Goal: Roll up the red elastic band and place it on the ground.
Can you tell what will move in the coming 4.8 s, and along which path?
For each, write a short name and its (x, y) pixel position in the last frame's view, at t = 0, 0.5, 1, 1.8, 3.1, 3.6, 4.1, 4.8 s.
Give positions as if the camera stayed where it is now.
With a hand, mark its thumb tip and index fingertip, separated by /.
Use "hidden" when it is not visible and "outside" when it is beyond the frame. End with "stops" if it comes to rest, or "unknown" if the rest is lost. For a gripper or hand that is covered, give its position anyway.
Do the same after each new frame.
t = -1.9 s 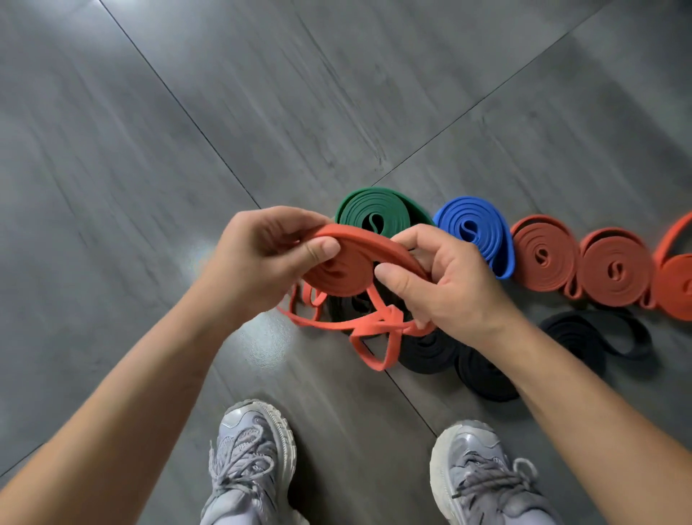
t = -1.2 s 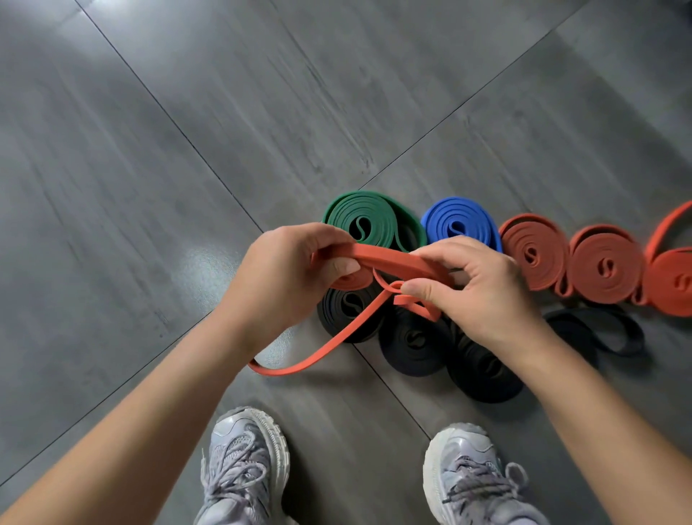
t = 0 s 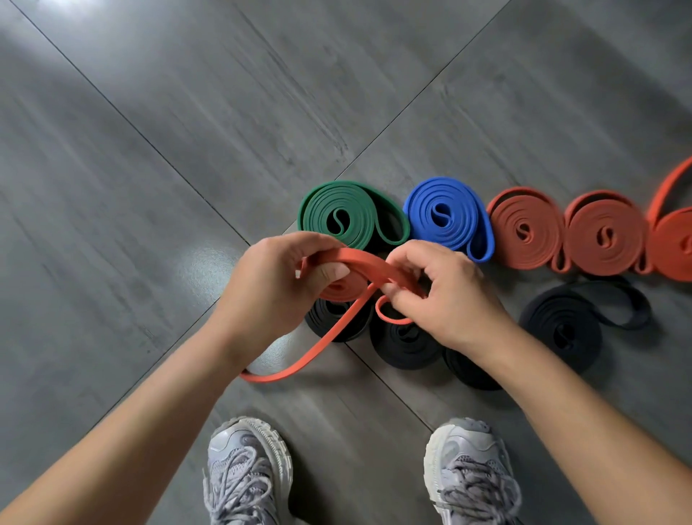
red elastic band: (346, 273) (347, 277) (347, 278) (348, 279) (354, 305) (427, 485) hidden hidden
left hand: (348, 264)/(350, 245) (344, 271)/(348, 255) (338, 271)/(340, 262) (344, 279)/(347, 259) (349, 304)/(349, 291) (390, 434)/(398, 364) unknown
right hand: (380, 288)/(383, 278) (364, 294)/(376, 280) (367, 290)/(366, 273) (364, 295)/(365, 271) (367, 346)/(377, 309) unknown

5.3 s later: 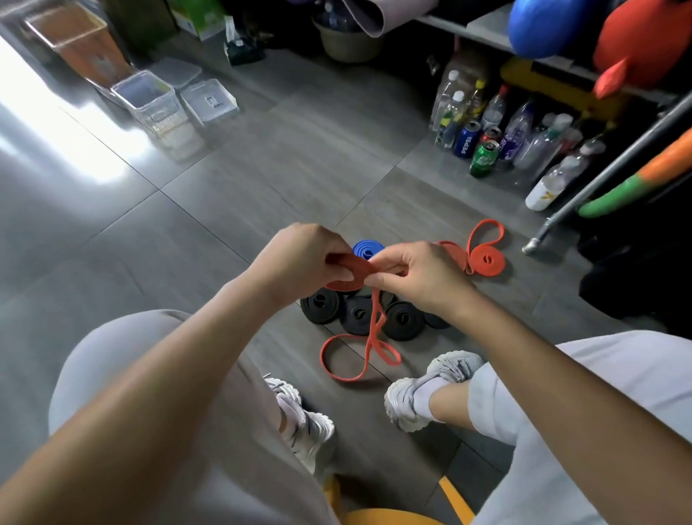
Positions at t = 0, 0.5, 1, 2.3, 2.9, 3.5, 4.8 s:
red elastic band: (350, 273) (361, 322) (377, 324) (374, 352) (380, 316) (378, 334) (390, 322)
left hand: (349, 268)/(354, 256) (361, 323)/(357, 314) (365, 325)/(372, 317) (382, 346)/(380, 326) (369, 315)/(370, 298) (385, 330)/(372, 313) (379, 318)/(381, 300)
right hand: (362, 283)/(359, 267) (377, 326)/(370, 304) (397, 336)/(395, 316) (380, 350)/(378, 342) (407, 337)/(405, 318) (389, 341)/(384, 326) (414, 331)/(409, 299)

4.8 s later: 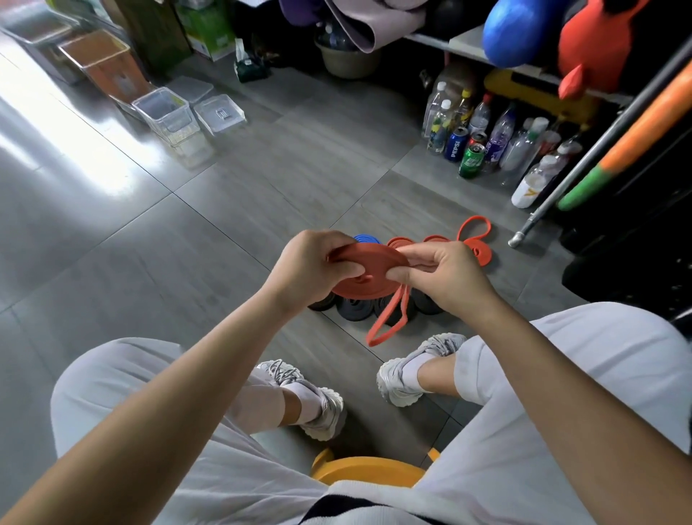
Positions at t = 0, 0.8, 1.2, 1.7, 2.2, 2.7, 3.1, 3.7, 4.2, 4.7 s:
red elastic band: (367, 271) (376, 272) (369, 283) (365, 249) (379, 266) (379, 262) (372, 234) (383, 238) (415, 155) (408, 248)
left hand: (357, 267)/(359, 253) (369, 277)/(361, 249) (368, 272)/(364, 257) (354, 242)/(355, 231) (374, 259)/(359, 241) (366, 258)/(366, 247) (355, 237)/(353, 226) (368, 241)/(369, 235) (403, 155)/(402, 149) (402, 244)/(407, 241)
right hand: (386, 277)/(382, 251) (398, 276)/(396, 257) (384, 277)/(385, 259) (398, 252)/(400, 236) (405, 260)/(402, 243) (399, 254)/(399, 229) (418, 238)/(406, 221) (426, 242)/(427, 225) (443, 171)/(449, 157) (420, 258)/(429, 263)

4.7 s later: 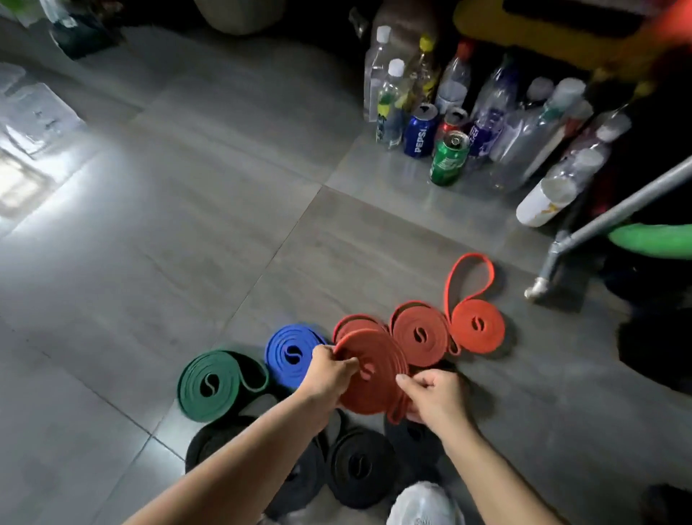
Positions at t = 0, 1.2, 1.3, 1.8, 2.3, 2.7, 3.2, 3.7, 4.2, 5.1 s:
red elastic band: (368, 371) (367, 346) (367, 344) (381, 341) (419, 314) (419, 334) (423, 333) (430, 317) (472, 309) (481, 329)
coiled red elastic band: (357, 327) hidden hidden (396, 346) (409, 331) hidden hidden hidden hidden hidden
coiled red elastic band: (419, 333) (419, 333) (419, 333) (419, 333) (411, 346) (405, 355) hidden hidden hidden hidden
bright orange-red coiled band: (477, 326) (477, 326) (477, 326) (477, 326) (477, 326) (477, 326) (477, 326) (477, 326) (477, 326) (464, 293)
left hand: (356, 368)/(363, 366) (367, 334)/(346, 329) (368, 332)/(353, 321) (374, 332)/(381, 309) (415, 303)/(428, 279) (422, 316)/(419, 298) (439, 321)/(409, 328) (437, 319)/(421, 291) (475, 306)/(458, 278) (476, 312)/(446, 332)
right hand: (393, 379)/(410, 402) (385, 358)/(399, 370) (385, 359)/(399, 372) (390, 351)/(415, 360) (414, 320)/(424, 306) (433, 330)/(441, 339) (434, 331)/(443, 342) (440, 337)/(486, 318) (473, 325)/(484, 295) (469, 318)/(480, 300)

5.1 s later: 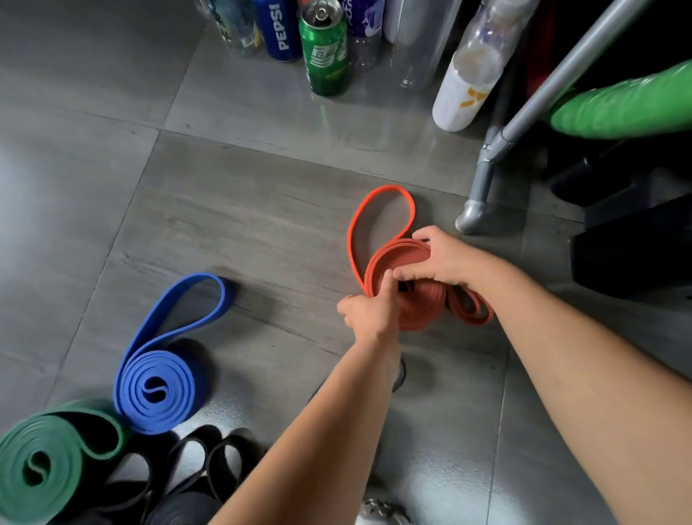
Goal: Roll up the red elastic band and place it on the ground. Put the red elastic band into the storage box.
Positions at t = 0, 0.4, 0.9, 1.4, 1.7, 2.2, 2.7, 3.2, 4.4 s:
red elastic band: (407, 286) (374, 287) outside hidden hidden hidden hidden hidden hidden
bright orange-red coiled band: (378, 244) (351, 246) hidden hidden hidden hidden hidden hidden hidden
left hand: (394, 267)/(367, 298) (377, 266)/(352, 270) outside/(61, 473) unknown
right hand: (388, 277)/(404, 245) (375, 271)/(373, 259) outside/(87, 396) unknown

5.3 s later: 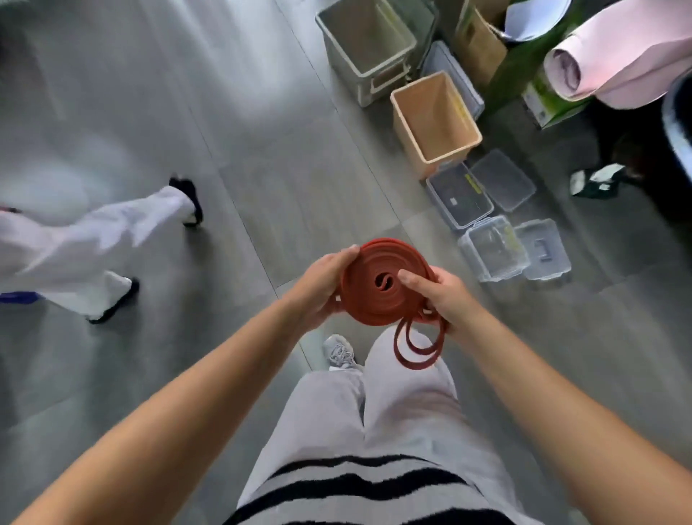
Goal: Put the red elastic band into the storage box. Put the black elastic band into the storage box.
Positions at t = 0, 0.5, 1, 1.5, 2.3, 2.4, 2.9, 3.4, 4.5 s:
red elastic band: (384, 283) (357, 9) outside outside (361, 45) (364, 53) (364, 38) (364, 38) hidden
left hand: (359, 248)/(373, 263) (345, 2)/(351, 33) outside outside (357, 42)/(358, 45) (359, 52)/(360, 55) (356, 40)/(352, 41) outside (404, 67)/(419, 74)
right hand: (396, 276)/(396, 277) (370, 17)/(372, 44) outside outside (366, 51)/(376, 70) (369, 59)/(380, 76) (369, 58)/(382, 65) outside/(375, 5) (372, 194)/(386, 222)

